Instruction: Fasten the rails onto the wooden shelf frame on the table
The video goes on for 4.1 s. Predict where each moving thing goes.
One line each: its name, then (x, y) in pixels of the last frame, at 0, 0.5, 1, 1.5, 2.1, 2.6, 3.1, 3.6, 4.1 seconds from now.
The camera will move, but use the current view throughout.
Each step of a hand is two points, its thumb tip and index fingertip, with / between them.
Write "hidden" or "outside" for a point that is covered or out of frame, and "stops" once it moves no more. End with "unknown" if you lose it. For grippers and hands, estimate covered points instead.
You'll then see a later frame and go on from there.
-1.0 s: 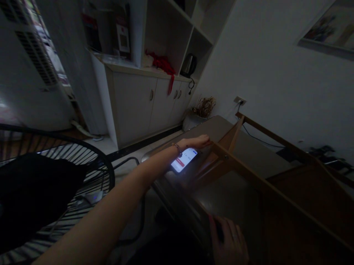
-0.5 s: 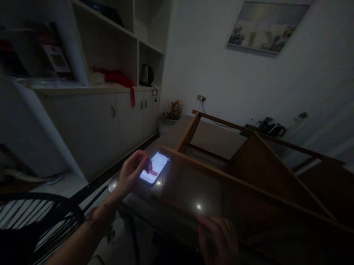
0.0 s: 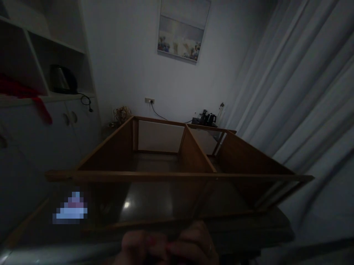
left hand: outside/(175, 255) (219, 264)/(214, 261) (203, 206)/(188, 168) (213, 194)/(212, 176) (209, 176)/(214, 170) unknown
right hand: (176, 262)/(168, 249) (237, 264)/(218, 264) (240, 221)/(231, 222) (240, 216)/(235, 212) (226, 193)/(221, 186) (219, 186)/(213, 183) (211, 181)/(249, 178) (210, 181)/(225, 168) (211, 179)/(211, 170)

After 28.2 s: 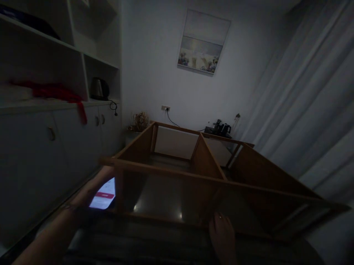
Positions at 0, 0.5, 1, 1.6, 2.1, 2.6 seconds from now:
right hand: (212, 216)/(208, 214) (218, 216)/(211, 207) outside/(238, 252) (247, 239)/(239, 231) unknown

